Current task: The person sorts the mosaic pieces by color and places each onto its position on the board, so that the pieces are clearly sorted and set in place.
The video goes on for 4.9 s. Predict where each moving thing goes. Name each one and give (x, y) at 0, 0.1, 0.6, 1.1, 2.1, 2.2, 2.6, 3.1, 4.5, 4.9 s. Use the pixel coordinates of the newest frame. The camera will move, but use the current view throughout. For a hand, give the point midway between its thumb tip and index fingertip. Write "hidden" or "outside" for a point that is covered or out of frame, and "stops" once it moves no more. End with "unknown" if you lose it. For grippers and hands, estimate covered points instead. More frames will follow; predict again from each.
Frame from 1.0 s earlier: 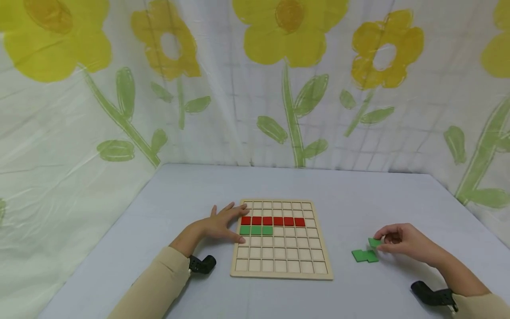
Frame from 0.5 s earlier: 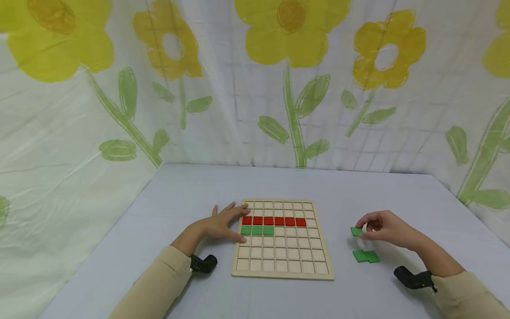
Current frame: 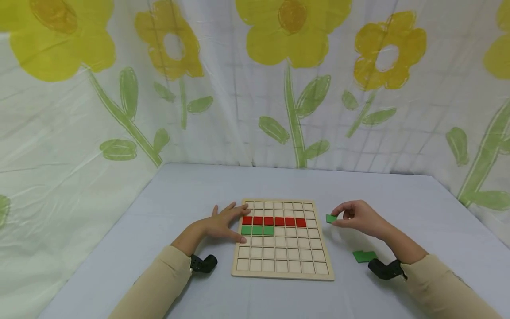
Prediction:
green square mosaic tile: (331, 219) (328, 218) (309, 216) (291, 217) (279, 224) (279, 225) (279, 229) stops
right hand: (329, 221) (325, 221) (307, 218) (289, 219) (275, 226) (275, 228) (276, 232) (276, 232) (324, 226) (338, 232)

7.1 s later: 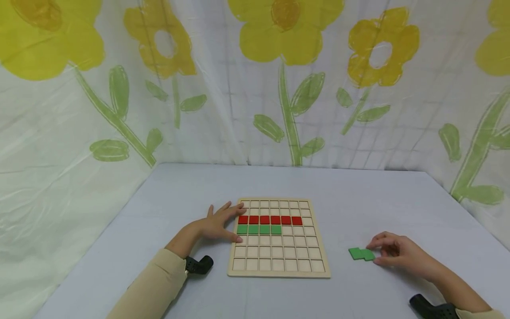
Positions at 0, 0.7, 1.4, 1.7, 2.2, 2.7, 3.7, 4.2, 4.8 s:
green square mosaic tile: (368, 254) (368, 250) (360, 240) (354, 235) (336, 231) (321, 226) (297, 224) (290, 226) (288, 229)
right hand: (369, 254) (368, 251) (361, 240) (354, 236) (336, 233) (322, 229) (297, 226) (290, 228) (287, 229)

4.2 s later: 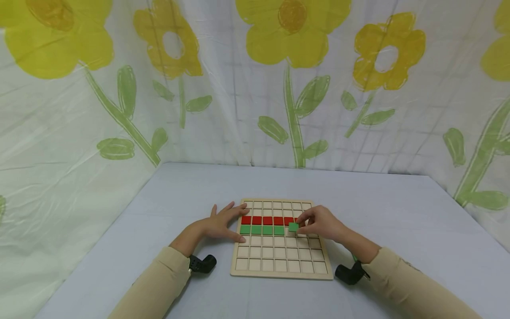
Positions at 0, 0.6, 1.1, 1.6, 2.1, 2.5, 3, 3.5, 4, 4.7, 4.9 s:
right hand: (293, 229) (290, 230) (289, 231) (294, 228) (317, 227) (330, 230) (344, 236) (352, 243) (355, 250) (357, 254) (357, 255)

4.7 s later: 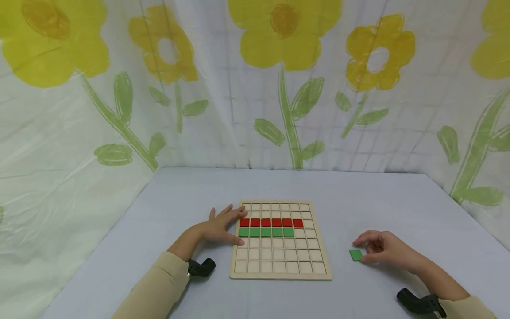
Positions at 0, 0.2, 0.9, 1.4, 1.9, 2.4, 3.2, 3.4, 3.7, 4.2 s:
green square mosaic tile: (356, 255) (356, 255) (356, 250) (353, 246) (342, 234) (329, 226) (310, 225) (306, 224) (302, 222) hidden
right hand: (355, 253) (355, 254) (355, 252) (353, 248) (342, 236) (327, 228) (308, 226) (304, 225) (300, 223) unknown

